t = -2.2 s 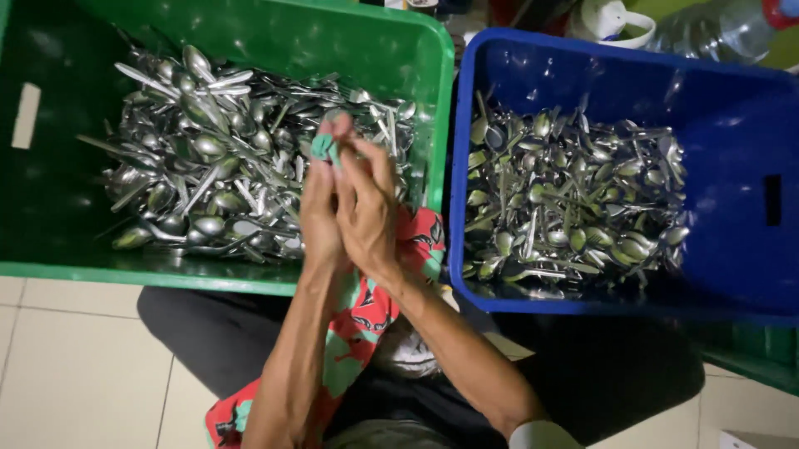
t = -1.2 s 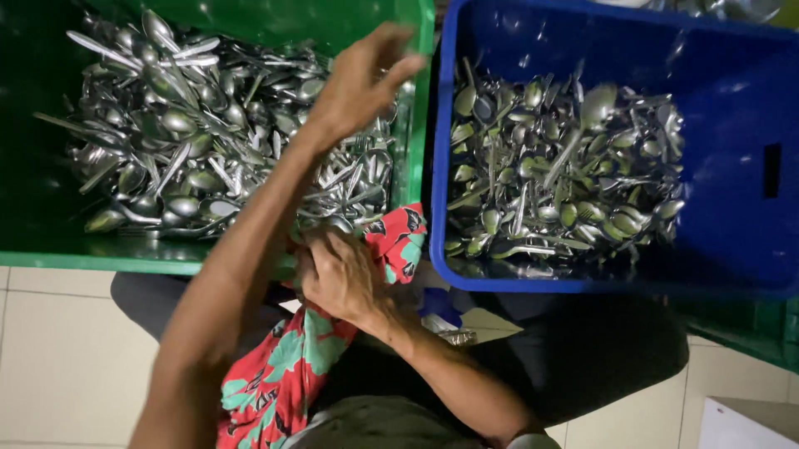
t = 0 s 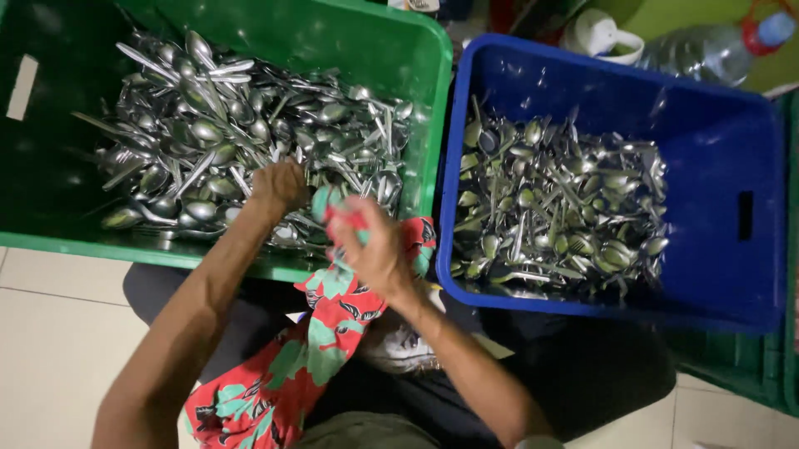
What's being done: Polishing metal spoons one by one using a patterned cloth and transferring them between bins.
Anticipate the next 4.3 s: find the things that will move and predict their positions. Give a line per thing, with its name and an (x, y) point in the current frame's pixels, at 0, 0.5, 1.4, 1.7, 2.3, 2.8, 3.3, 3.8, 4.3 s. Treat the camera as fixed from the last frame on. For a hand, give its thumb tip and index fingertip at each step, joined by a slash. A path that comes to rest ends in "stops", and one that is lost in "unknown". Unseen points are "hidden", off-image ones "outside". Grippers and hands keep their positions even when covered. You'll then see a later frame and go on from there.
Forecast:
red and mint floral cloth: (322, 327) (346, 300) (353, 287) (354, 284) (348, 302) (356, 281) (355, 295) (359, 286) (378, 290)
metal spoon: (300, 168) (331, 153) (329, 146) (332, 153) (328, 148) (332, 147) (349, 138) (389, 128) (414, 109)
left hand: (296, 169)/(287, 178) (316, 174)/(320, 185) (307, 175)/(324, 186) (316, 179)/(326, 183) (312, 178)/(324, 187) (319, 185)/(326, 182) (339, 170)/(360, 181) (334, 167)/(354, 144) (393, 220)/(400, 228)
right hand: (336, 217)/(341, 203) (368, 127)/(368, 112) (388, 103)/(385, 87) (394, 104)/(390, 83) (345, 135)/(336, 133) (395, 99)/(394, 89) (385, 130)/(383, 125) (396, 125)/(387, 139) (428, 110)/(402, 113)

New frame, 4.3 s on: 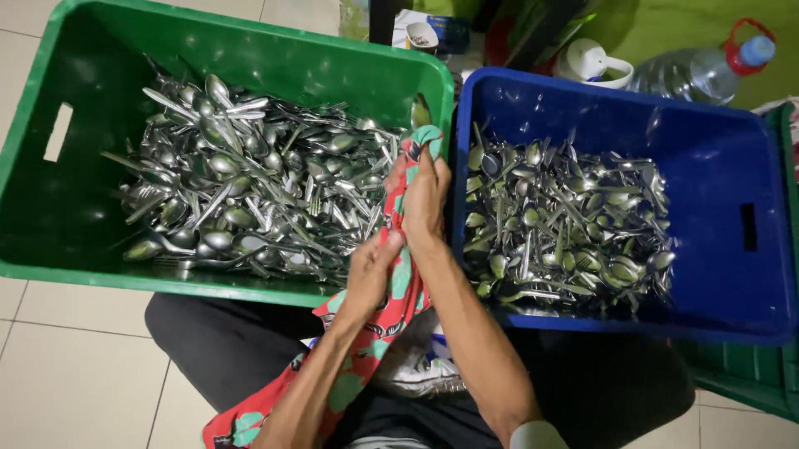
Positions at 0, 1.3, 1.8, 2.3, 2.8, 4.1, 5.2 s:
red and mint floral cloth: (385, 306) (358, 332) (358, 339) (341, 335) (339, 323) (356, 321) (355, 322)
metal spoon: (416, 143) (329, 207) (325, 192) (310, 194) (336, 194) (370, 215) (325, 197)
left hand: (398, 241)/(403, 249) (272, 139)/(299, 171) (292, 144)/(314, 153) (272, 131)/(287, 126) (305, 175)/(309, 176) (337, 240)/(346, 230) (326, 202)/(340, 219)
right hand: (428, 144)/(406, 147) (363, 234)/(357, 246) (335, 217)/(327, 195) (337, 230)/(319, 210) (389, 196)/(387, 197) (381, 169)/(371, 160) (370, 178)/(371, 178)

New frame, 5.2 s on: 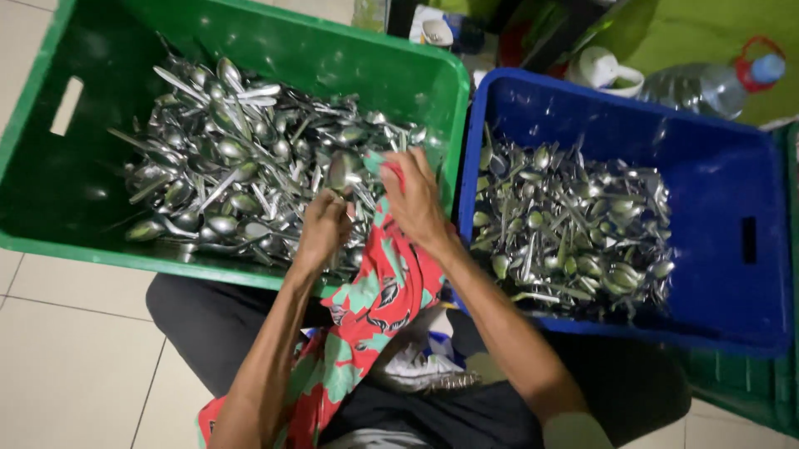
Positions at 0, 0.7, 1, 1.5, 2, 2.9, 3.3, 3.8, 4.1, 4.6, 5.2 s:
red and mint floral cloth: (362, 314) (357, 315) (360, 316) (359, 310) (369, 307) (360, 321) (356, 322) (357, 324) (360, 319) (356, 318) (351, 328)
metal spoon: (337, 187) (345, 186) (342, 186) (347, 182) (372, 197) (355, 213) (351, 169) (310, 196) (334, 182) (334, 171) (305, 192)
left hand: (337, 192)/(351, 210) (341, 202)/(354, 191) (332, 200)/(341, 190) (345, 197)/(350, 199) (350, 185)/(367, 192) (354, 143)/(380, 151) (334, 140)/(358, 136) (279, 119)/(304, 131) (322, 147)/(328, 165) (305, 133)/(329, 145) (266, 146)/(268, 140)
right hand: (385, 170)/(386, 170) (380, 158)/(376, 152) (366, 171)/(352, 160) (362, 163)/(353, 161) (391, 147)/(389, 165) (368, 177)/(367, 186) (348, 188)/(343, 190) (346, 215)/(339, 223) (356, 169)/(348, 162) (341, 193)/(332, 175) (325, 208)/(336, 195)

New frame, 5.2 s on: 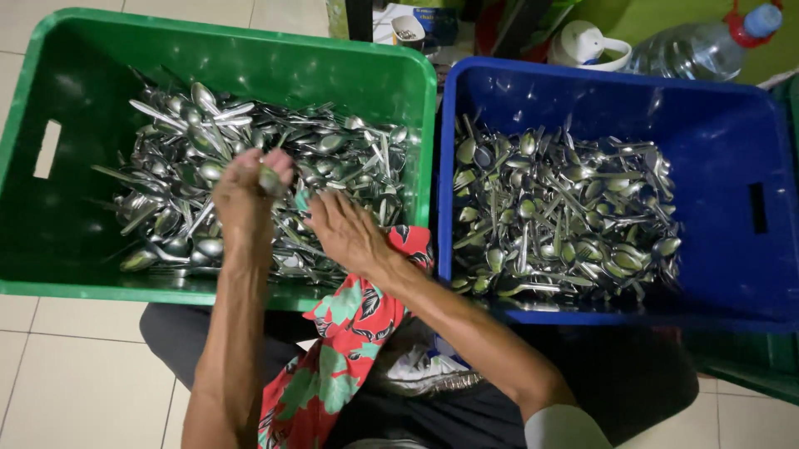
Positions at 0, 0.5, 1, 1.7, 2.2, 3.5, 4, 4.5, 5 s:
red and mint floral cloth: (346, 333) (340, 342) (340, 341) (340, 342) (346, 335) (347, 316) (345, 317) (348, 321) (347, 325)
metal spoon: (287, 202) (474, 115) hidden hidden hidden hidden hidden hidden hidden
large metal serving spoon: hidden hidden hidden (355, 174) (298, 159) (323, 184) (328, 172) (342, 211) (314, 184)
left hand: (243, 160)/(245, 154) (378, 58)/(397, 23) (378, 197)/(374, 196) (327, 165)/(332, 146) (266, 142)/(265, 130) (277, 119)/(327, 121) (298, 125)/(342, 127) (307, 135)/(341, 145) (259, 121)/(294, 121)
right hand: (308, 216)/(318, 201) (346, 250)/(346, 256) (352, 275)/(361, 270) (340, 264)/(350, 269) (342, 210)/(341, 201) (338, 156)/(331, 144) (327, 170)/(325, 172) (333, 153)/(329, 150) (338, 212)/(314, 194)

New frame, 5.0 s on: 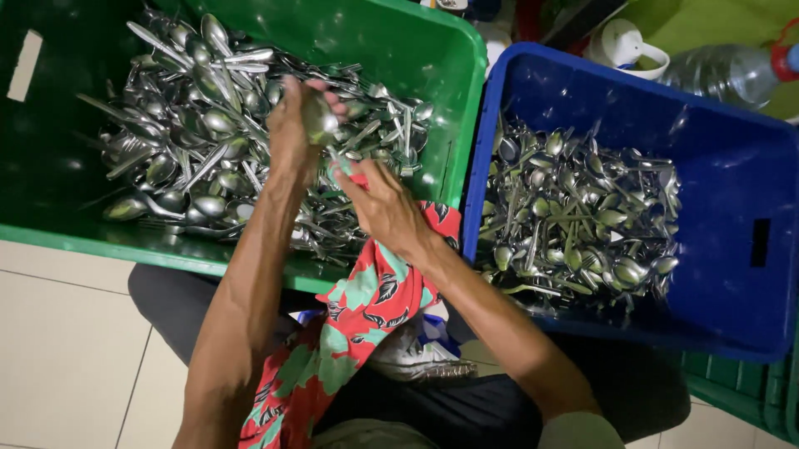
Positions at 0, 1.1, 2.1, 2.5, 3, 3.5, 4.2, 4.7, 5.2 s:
red and mint floral cloth: (356, 312) (360, 297) (379, 307) (361, 297) stops
large metal serving spoon: (337, 160) (361, 170) (401, 82) (365, 85) (299, 89) (358, 152) (340, 156) (354, 169) (373, 185)
left hand: (287, 82)/(322, 86) (335, 88)/(360, 97) (403, 185)/(398, 173) (359, 126)/(357, 121) (302, 106)/(324, 110) (348, 163)/(366, 187) (336, 174)/(343, 188) (333, 192)/(339, 190) (358, 178)/(354, 166)
right hand: (359, 193)/(337, 171) (373, 154)/(367, 144) (401, 134)/(406, 123) (380, 137)/(380, 132) (388, 136)/(387, 128) (371, 113)/(374, 114) (359, 139)/(341, 123) (372, 133)/(360, 121) (381, 138)/(380, 146)

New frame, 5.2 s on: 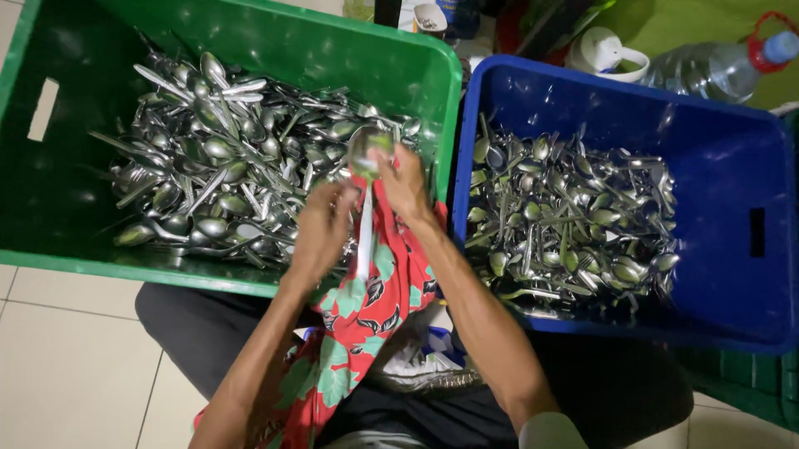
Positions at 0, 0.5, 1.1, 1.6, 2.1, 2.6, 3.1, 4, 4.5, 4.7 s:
red and mint floral cloth: (358, 306) (357, 309) (350, 324) (352, 309) (351, 320) (344, 318) (358, 298) (360, 288) (351, 314) (349, 314)
large metal serving spoon: (367, 200) (353, 214) (332, 212) (351, 186) (337, 186) (338, 157) (348, 169) (357, 171) (357, 202) (351, 165)
left hand: (351, 193)/(348, 182) (293, 123)/(331, 139) (287, 120)/(305, 121) (330, 105)/(342, 109) (299, 97)/(317, 101) (338, 143)/(326, 135) (344, 173)/(358, 188) (348, 188)/(359, 178) (340, 133)/(361, 132) (323, 123)/(346, 120)
right hand: (373, 155)/(372, 163) (385, 152)/(379, 162) (361, 193)/(357, 190) (354, 185)/(354, 185) (361, 221)/(360, 231) (373, 216)/(370, 223) (374, 136)/(377, 126) (379, 137)/(378, 130) (356, 170)/(371, 188) (352, 169)/(349, 161)

